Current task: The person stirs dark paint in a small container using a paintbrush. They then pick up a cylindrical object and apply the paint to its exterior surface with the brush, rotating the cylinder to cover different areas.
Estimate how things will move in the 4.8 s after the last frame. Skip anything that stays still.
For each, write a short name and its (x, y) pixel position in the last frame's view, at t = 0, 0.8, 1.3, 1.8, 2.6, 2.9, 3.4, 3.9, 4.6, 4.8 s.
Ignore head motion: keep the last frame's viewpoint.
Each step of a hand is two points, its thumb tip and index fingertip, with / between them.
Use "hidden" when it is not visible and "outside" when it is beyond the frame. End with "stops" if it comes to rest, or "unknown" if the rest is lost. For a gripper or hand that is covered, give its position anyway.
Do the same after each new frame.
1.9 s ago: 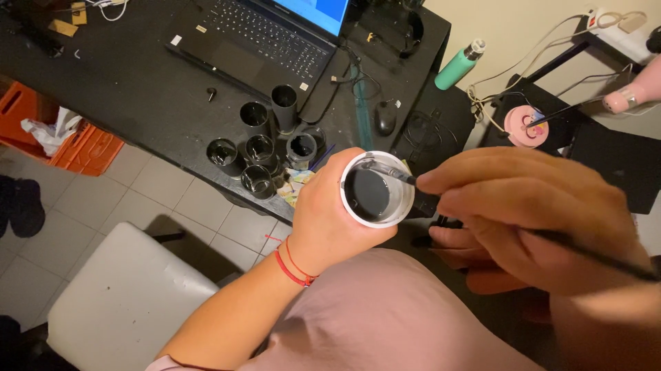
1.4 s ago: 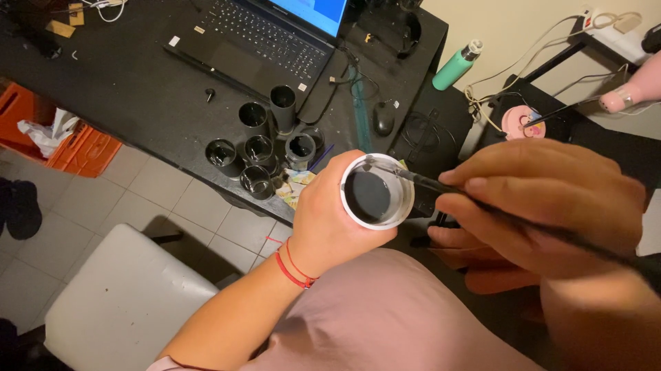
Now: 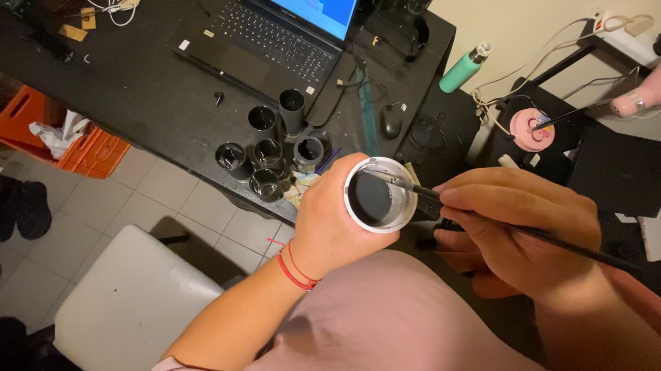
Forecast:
small white cup: (380, 195) (391, 201) (391, 194) (378, 172) (363, 131) stops
black-handled paintbrush: (501, 222) (489, 254) (510, 225) (448, 187) (405, 121) (406, 121) (367, 183) (357, 190) stops
colorful patterned rag: (302, 189) (302, 189) (302, 189) (302, 189) (302, 189) (302, 189) (327, 206) (328, 204) (325, 197) (327, 197)
left hand: (391, 223)/(370, 167) (401, 226)/(382, 171) (401, 222)/(380, 165) (389, 192)/(371, 158) (372, 150)/(349, 131) (364, 186)/(348, 176) (321, 237)/(317, 247) (319, 232)/(317, 235) (331, 226)/(322, 206) (331, 227)/(322, 206)
right hand: (450, 198)/(442, 203) (451, 221)/(466, 225) (499, 202)/(509, 223) (428, 179)/(428, 174) (394, 123)/(394, 121) (395, 125)/(395, 121) (370, 184)/(361, 192) (358, 189)/(346, 194) stops

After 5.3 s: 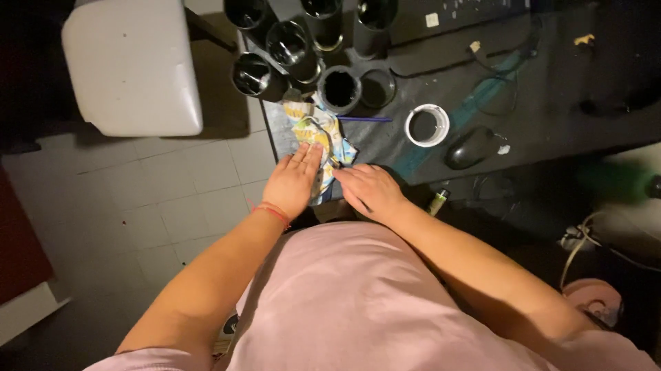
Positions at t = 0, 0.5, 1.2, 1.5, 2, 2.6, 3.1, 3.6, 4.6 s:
black-handled paintbrush: (350, 185) (369, 174) (348, 162) (354, 163) (354, 166) (354, 170) (359, 170) (379, 182) (488, 214)
colorful patterned rag: (321, 147) (322, 147) (320, 144) (324, 145) (318, 154) (321, 151) (326, 144) (326, 142) (330, 165)
left hand: (310, 173)/(321, 148) (307, 174)/(321, 148) (308, 173)/(320, 148) (309, 174)/(322, 147) (294, 153)/(298, 148) (311, 167)/(315, 149) (318, 177)/(328, 152) (317, 179)/(327, 152) (327, 133)/(313, 113)
right hand: (347, 185)/(335, 171) (373, 180)/(370, 175) (355, 172)/(349, 168) (363, 175)/(355, 172) (361, 170)/(353, 167) (361, 171)/(353, 166) (370, 179)/(361, 167) (384, 189)/(376, 179) (474, 208)/(460, 193)

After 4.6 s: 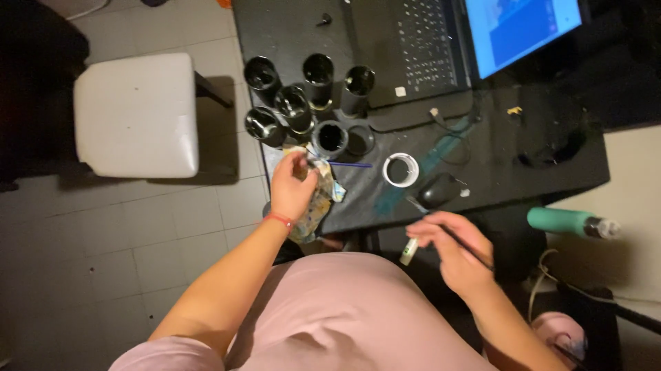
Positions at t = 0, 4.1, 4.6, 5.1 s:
black-handled paintbrush: (451, 235) (352, 147) (349, 136) (463, 159)
tall black-painted glass: (266, 127) hidden hidden (151, 176)
right hand: (440, 230)/(428, 219) (342, 138)/(346, 140) (343, 125)/(345, 127) (494, 158)/(483, 160)

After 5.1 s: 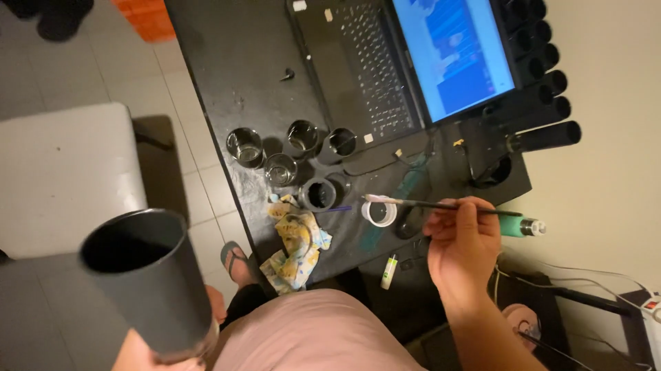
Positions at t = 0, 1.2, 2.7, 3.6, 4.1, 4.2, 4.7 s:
black-handled paintbrush: (444, 206) outside hidden hidden hidden hidden hidden
tall black-painted glass: (155, 289) (358, 264) hidden hidden hidden hidden hidden
left hand: (212, 359)/(221, 313) outside/(378, 275) outside/(479, 341) outside/(384, 291) outside/(348, 279) outside/(350, 275) outside/(380, 309)
right hand: (469, 203)/(462, 207) outside unknown

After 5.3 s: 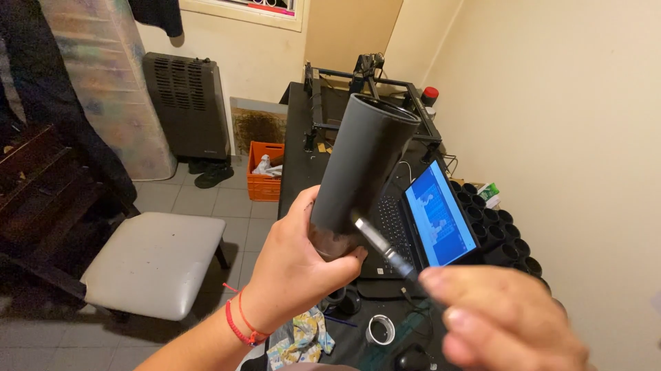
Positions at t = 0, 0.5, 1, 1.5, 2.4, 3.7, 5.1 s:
black-handled paintbrush: (426, 285) (444, 295) (454, 295) (536, 284) (514, 284) (453, 272) (424, 293)
tall black-painted glass: (359, 175) (362, 183) (356, 193) (352, 207) (359, 236) (362, 210) (359, 196)
left hand: (353, 254)/(342, 206) (352, 258)/(344, 210) (350, 268)/(345, 220) (340, 285)/(350, 237) (334, 324)/(350, 288) (347, 285)/(350, 241) (343, 269)/(336, 216)
right hand: (439, 348)/(451, 318) (464, 342)/(468, 313) (479, 343)/(482, 312) (597, 346)/(613, 317) outside/(553, 293) (507, 363)/(495, 326) (455, 363)/(442, 338)

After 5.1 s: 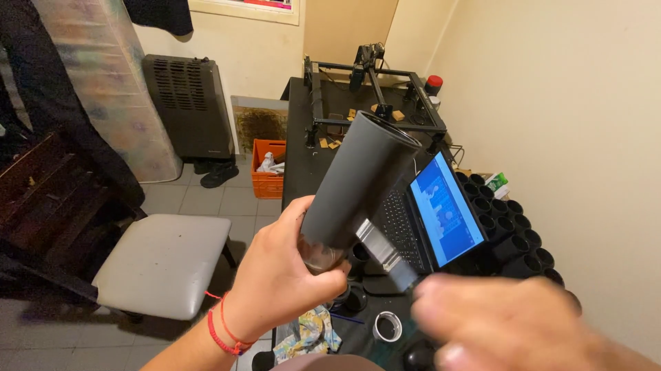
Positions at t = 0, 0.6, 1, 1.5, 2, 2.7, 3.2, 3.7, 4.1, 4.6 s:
black-handled paintbrush: (421, 295) (490, 327) (491, 264) (515, 299) (483, 285) (495, 289) (538, 265) (421, 329) (399, 359) (509, 269)
tall black-painted glass: (354, 193) (346, 202) (341, 213) (348, 215) (357, 215) (359, 215) (353, 218) (354, 207) (342, 205) (333, 221)
left hand: (339, 269)/(331, 214) (337, 286)/(344, 226) (333, 311)/(339, 255) (339, 311)/(341, 259) (341, 300)/(341, 256) (341, 298)/(340, 257) (340, 301)/(337, 261) (342, 289)/(336, 257) (337, 298)/(339, 256) (310, 329)/(329, 301)
right hand: (455, 368)/(440, 343) (564, 362)/(539, 324) (547, 356)/(553, 309) (582, 365)/(551, 295) (501, 345)/(527, 340) (587, 370)/(557, 334) (567, 344)/(598, 326) outside/(447, 346) outside/(432, 357) (574, 342)/(535, 295)

